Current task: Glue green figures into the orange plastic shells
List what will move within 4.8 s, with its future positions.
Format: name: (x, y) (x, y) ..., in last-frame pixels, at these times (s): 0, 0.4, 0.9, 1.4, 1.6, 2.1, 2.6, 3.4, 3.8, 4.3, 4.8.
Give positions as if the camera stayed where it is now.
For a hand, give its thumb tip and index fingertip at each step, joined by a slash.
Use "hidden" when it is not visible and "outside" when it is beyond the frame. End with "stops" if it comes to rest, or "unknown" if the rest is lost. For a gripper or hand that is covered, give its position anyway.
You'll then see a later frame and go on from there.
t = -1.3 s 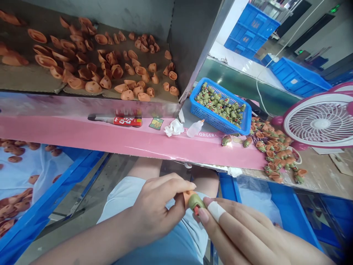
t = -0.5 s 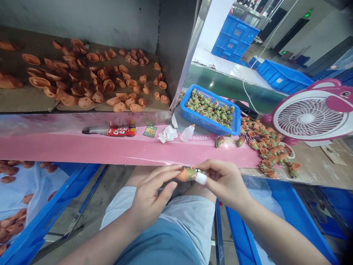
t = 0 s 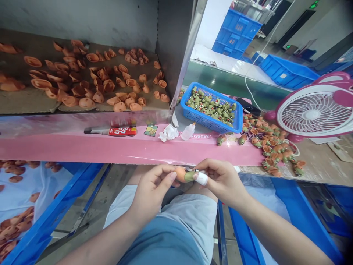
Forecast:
green figure in orange shell: (185, 175) (187, 178) (189, 179) (189, 180) (189, 180) (190, 181) (191, 182) (192, 185) (193, 189) (186, 178) (184, 172)
left hand: (177, 173)/(182, 172) (179, 174)/(183, 166) (185, 183)/(185, 165) (185, 185)/(185, 167) (186, 185)/(186, 166) (187, 188)/(187, 170) (188, 188)/(188, 170) (187, 192)/(188, 171) (185, 197)/(191, 174) (185, 184)/(184, 169) (183, 178)/(182, 164)
right hand: (193, 179)/(194, 174) (194, 188)/(193, 176) (196, 188)/(195, 178) (196, 189)/(194, 179) (196, 190)/(194, 179) (196, 191)/(194, 181) (196, 192)/(194, 183) (198, 194)/(196, 185) (203, 198)/(197, 188) (191, 185)/(189, 180) (187, 179)/(185, 174)

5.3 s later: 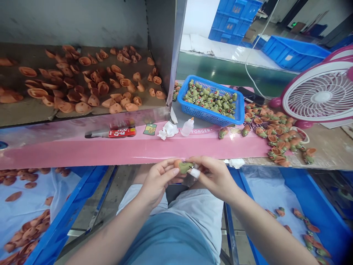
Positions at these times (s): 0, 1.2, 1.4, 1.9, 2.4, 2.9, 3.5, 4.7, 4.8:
green figure in orange shell: (183, 167) (186, 173) (187, 173) (192, 177) (233, 139) (244, 136) stops
clear glue squeeze bottle: (188, 128) (188, 128) (188, 128) (188, 128) (188, 128) (188, 128) (185, 130) (224, 162) (226, 168)
left hand: (180, 168)/(182, 162) (180, 179)/(182, 184) (183, 174)/(184, 184) (187, 179)/(184, 187) (185, 172)/(184, 178) (133, 162)/(138, 163) (116, 79)/(114, 76) (171, 172)/(171, 168) (172, 170)/(171, 167)
right hand: (192, 171)/(187, 162) (193, 179)/(189, 167) (194, 177)/(191, 167) (198, 182)/(193, 172) (235, 142)/(235, 139) (235, 143)/(245, 134) (182, 135)/(184, 126) (220, 166)/(225, 155) (223, 172)/(226, 160)

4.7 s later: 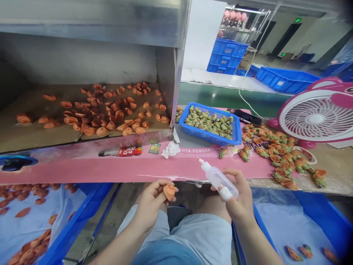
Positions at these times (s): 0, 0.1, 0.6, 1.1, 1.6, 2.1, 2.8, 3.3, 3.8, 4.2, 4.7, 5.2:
clear glue squeeze bottle: (220, 182) (222, 188) (221, 213) (215, 212) (214, 213) (211, 213) (206, 206) (208, 202) (210, 204) (206, 206) stops
left hand: (172, 190)/(172, 186) (172, 189)/(172, 185) (174, 188)/(175, 185) (178, 191)/(179, 188) (176, 190)/(177, 187) (174, 188)/(176, 185) (177, 191)/(179, 187) (176, 192)/(179, 187) (176, 190)/(177, 187) (177, 189)/(179, 186) (176, 189)/(176, 186) (177, 191)/(179, 188)
right hand: (217, 186)/(221, 175) (219, 192)/(222, 179) (219, 222)/(221, 197) (213, 218)/(218, 197) (213, 218)/(216, 200) (208, 217)/(212, 200) (205, 210)/(207, 195) (206, 205)/(209, 190) (207, 208)/(211, 193) (204, 210)/(207, 195) stops

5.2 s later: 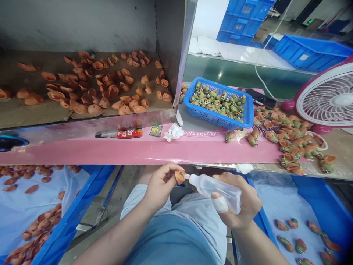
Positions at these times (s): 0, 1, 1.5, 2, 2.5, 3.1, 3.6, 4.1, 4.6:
clear glue squeeze bottle: (217, 191) (196, 128) (197, 131) stops
orange plastic shell: (180, 177) hidden hidden (161, 168) (190, 168) (189, 168) (193, 174) stops
green toy figure: hidden hidden hidden (243, 110) (210, 155) (194, 167) (196, 173) (201, 172) (206, 171)
right hand: (213, 194)/(217, 183) (194, 135)/(196, 125) (237, 111)/(240, 108) (240, 107)/(240, 107) (226, 162)/(214, 152) (213, 178)/(196, 169) (216, 182)/(199, 180) (215, 183)/(205, 167) (212, 179)/(207, 169)

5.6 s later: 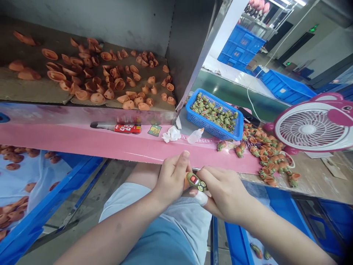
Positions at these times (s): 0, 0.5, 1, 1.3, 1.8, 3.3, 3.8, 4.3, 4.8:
orange plastic shell: (188, 175) (191, 186) (190, 182) (187, 175) (183, 187) (185, 180) (179, 183) (184, 174) (182, 176)
green toy figure: (196, 182) (197, 202) (196, 196) (192, 184) (190, 199) (192, 190) (189, 182) (194, 175) (191, 181)
left hand: (187, 151)/(191, 178) (190, 166)/(191, 195) (189, 159)/(190, 187) (185, 154)/(191, 176) (184, 164)/(185, 192) (185, 160)/(187, 186) (190, 153)/(187, 177) (180, 158)/(189, 180) (182, 157)/(183, 179)
right hand: (192, 190)/(201, 188) (195, 210)/(201, 209) (193, 200)/(198, 201) (190, 188)/(194, 190) (189, 207)/(191, 206) (189, 197)/(193, 198) (194, 189)/(187, 174) (197, 173)/(198, 172) (191, 185)/(195, 188)

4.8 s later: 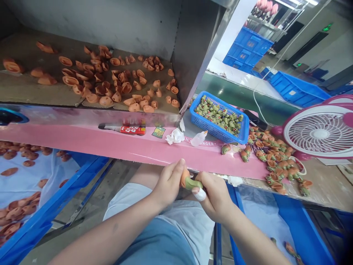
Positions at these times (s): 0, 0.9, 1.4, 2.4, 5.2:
orange plastic shell: (185, 178) (189, 178) (192, 178) (185, 175) (181, 181)
green toy figure: (194, 184) (200, 177) (202, 177) (190, 167) (188, 174)
left hand: (184, 159)/(186, 181) (190, 176)/(185, 170) (193, 177)/(191, 175) (186, 173)/(183, 171) (182, 181)/(178, 174)
right hand: (193, 188)/(197, 190) (210, 187)/(203, 172) (209, 184)/(204, 172) (209, 149)/(219, 136) unknown

